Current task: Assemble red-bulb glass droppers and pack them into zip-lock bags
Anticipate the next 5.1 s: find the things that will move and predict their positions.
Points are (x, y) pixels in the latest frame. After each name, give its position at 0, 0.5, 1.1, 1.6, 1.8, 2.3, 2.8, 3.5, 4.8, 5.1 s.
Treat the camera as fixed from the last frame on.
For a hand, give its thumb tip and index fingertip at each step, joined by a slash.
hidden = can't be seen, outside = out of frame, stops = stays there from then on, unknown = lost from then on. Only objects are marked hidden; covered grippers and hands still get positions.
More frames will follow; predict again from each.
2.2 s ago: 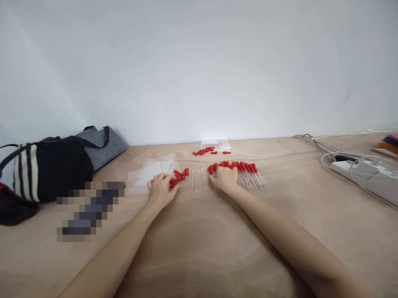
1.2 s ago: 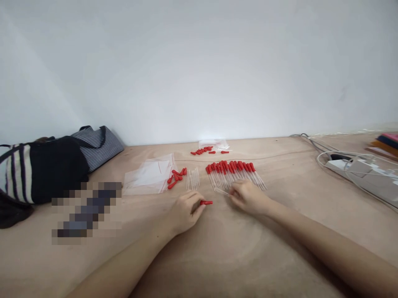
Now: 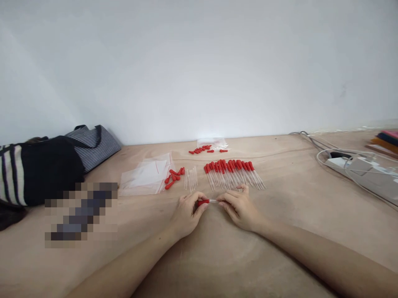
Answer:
red rubber bulb: (203, 202) (203, 205) (204, 208) (202, 204) (202, 203) (205, 173) (206, 170) stops
clear glass dropper tube: (217, 201) (218, 204) (217, 207) (217, 204) (216, 203) (213, 182) (210, 180) hidden (210, 182) (210, 182)
red rubber bulb: (169, 185) (169, 185) (169, 185) (169, 185) (169, 185) (168, 186) (168, 186) (168, 185) (198, 209) (199, 206)
clear glass dropper tube: hidden hidden hidden hidden hidden hidden (197, 181) (195, 180) (224, 199) (222, 200)
left hand: (205, 204)/(207, 203) (207, 206)/(209, 204) (210, 210)/(212, 207) (208, 207)/(208, 200) (207, 206)/(207, 204) (192, 191)/(189, 178) (176, 185)/(173, 185) (171, 184)/(169, 185) (195, 206)/(204, 211) (200, 206)/(203, 208)
right hand: (223, 203)/(218, 204) (223, 206)/(216, 207) (221, 207)/(213, 209) (219, 205)/(216, 207) (221, 205)/(219, 208) (217, 183)/(220, 190) (214, 172)/(218, 176) (192, 191)/(194, 191) (230, 204)/(234, 199) (225, 199)/(227, 200)

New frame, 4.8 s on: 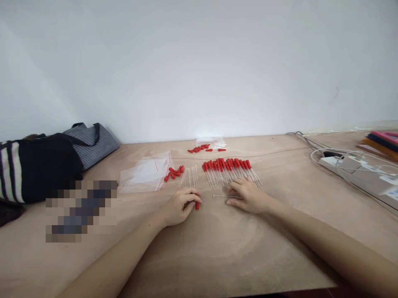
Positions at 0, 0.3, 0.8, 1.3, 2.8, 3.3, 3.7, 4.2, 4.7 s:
red rubber bulb: (197, 204) (198, 202) (202, 198) (200, 201) (202, 201) (197, 195) (201, 169) hidden hidden
clear glass dropper tube: (222, 196) (220, 197) (214, 198) (214, 201) (214, 200) (209, 201) hidden hidden hidden
clear glass dropper tube: hidden hidden hidden hidden hidden (196, 177) (196, 177) (196, 177) (204, 184)
left hand: (194, 202)/(203, 207) (199, 203)/(201, 205) (203, 200)/(208, 200) (205, 202)/(206, 205) (206, 202)/(208, 204) (199, 196)/(201, 191) (170, 180)/(169, 175) (169, 178)/(166, 177) (166, 177)/(165, 175)
right hand: (228, 201)/(232, 196) (223, 195)/(225, 197) (220, 198)/(220, 201) (219, 199)/(216, 203) (215, 200)/(212, 207) (214, 203)/(217, 207) (204, 176)/(207, 179) (198, 172)/(200, 173) (195, 173)/(197, 173)

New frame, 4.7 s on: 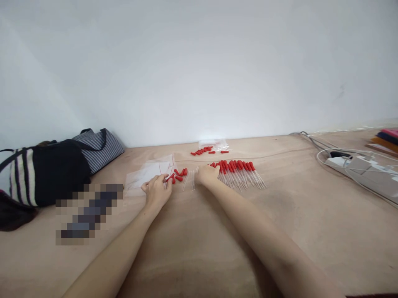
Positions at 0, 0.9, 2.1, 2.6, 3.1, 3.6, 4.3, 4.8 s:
red rubber bulb: (168, 180) (206, 202) (203, 199) (206, 203) (207, 205) (204, 205) (200, 170) hidden
clear glass dropper tube: (207, 186) (224, 200) (217, 199) (218, 202) (219, 204) (218, 205) hidden hidden
left hand: (169, 180)/(169, 177) (207, 205)/(212, 201) (207, 200)/(209, 200) (210, 205)/(211, 205) (213, 207)/(213, 208) (212, 207)/(212, 205) (176, 184)/(177, 181) (171, 181)/(172, 180)
right hand: (198, 175)/(200, 175) (232, 205)/(231, 202) (223, 202)/(218, 204) (224, 204)/(219, 207) (221, 204)/(219, 210) (220, 205)/(217, 210) (207, 176)/(207, 177) (199, 177)/(201, 176)

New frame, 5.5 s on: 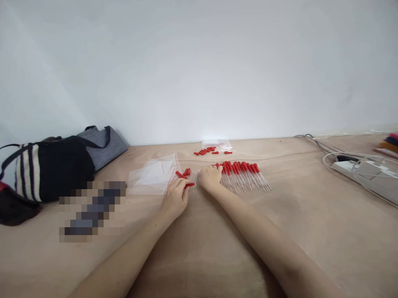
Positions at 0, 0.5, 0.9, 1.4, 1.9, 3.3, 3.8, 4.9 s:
red rubber bulb: (189, 185) (200, 197) (212, 201) (211, 201) (213, 206) (216, 207) (203, 176) hidden
clear glass dropper tube: (210, 176) (220, 173) (231, 195) (224, 201) (225, 206) (223, 207) (214, 184) hidden
left hand: (188, 187)/(193, 186) (201, 199)/(205, 196) (214, 204)/(215, 205) (214, 203)/(215, 204) (216, 207)/(217, 210) (219, 207)/(220, 209) (187, 182)/(186, 176) (182, 179)/(181, 179)
right hand: (205, 173)/(205, 174) (224, 176)/(223, 178) (239, 199)/(232, 198) (230, 205)/(225, 206) (233, 206)/(226, 209) (225, 208)/(226, 217) (218, 186)/(215, 190) (196, 180)/(200, 181)

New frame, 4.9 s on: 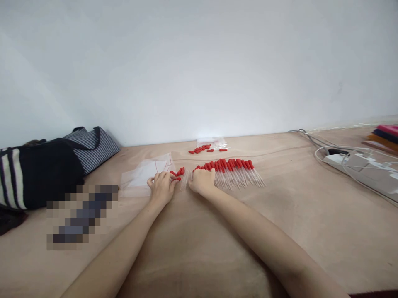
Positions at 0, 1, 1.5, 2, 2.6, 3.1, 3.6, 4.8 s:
red rubber bulb: (176, 178) (191, 189) (197, 194) (198, 194) (202, 200) (203, 201) (206, 206) (204, 188)
clear glass dropper tube: (190, 180) (214, 198) (216, 197) (220, 199) (216, 197) (216, 199) (218, 204) (216, 193)
left hand: (176, 180)/(175, 180) (195, 191)/(194, 190) (197, 197)/(201, 193) (200, 196)/(203, 195) (206, 201)/(207, 199) (208, 203)/(208, 200) (210, 207)/(212, 199) (207, 193)/(199, 183)
right hand: (190, 179)/(195, 180) (224, 201)/(226, 200) (221, 198)/(224, 197) (224, 198)/(227, 200) (222, 200)/(220, 202) (224, 200)/(218, 202) (224, 203)/(219, 207) (220, 198)/(210, 193)

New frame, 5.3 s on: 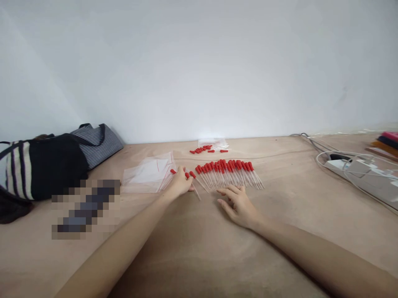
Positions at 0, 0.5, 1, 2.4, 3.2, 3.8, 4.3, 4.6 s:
red rubber bulb: (193, 175) (195, 167) stops
red rubber bulb: (187, 175) hidden hidden (194, 165) stops
clear glass dropper tube: (195, 191) hidden hidden (194, 177) stops
red rubber bulb: (173, 171) (173, 171) (173, 171) (183, 177) (177, 177) (216, 192) (203, 200) (203, 199)
clear glass dropper tube: hidden hidden hidden (186, 181) (181, 180) (224, 182) (223, 189) (220, 190)
left hand: (193, 178)/(188, 168) (196, 171)/(194, 165) (196, 171)/(196, 171) (183, 182)/(181, 179) (180, 181)/(176, 180) (220, 200)/(210, 196) (204, 202)/(200, 198) (205, 202)/(205, 202)
right hand: (220, 201)/(215, 193) (223, 202)/(217, 194) (222, 202)/(216, 195) (221, 204)/(214, 199) (221, 205)/(214, 199) (221, 182)/(219, 186) (227, 192)/(223, 191) (225, 193)/(218, 191)

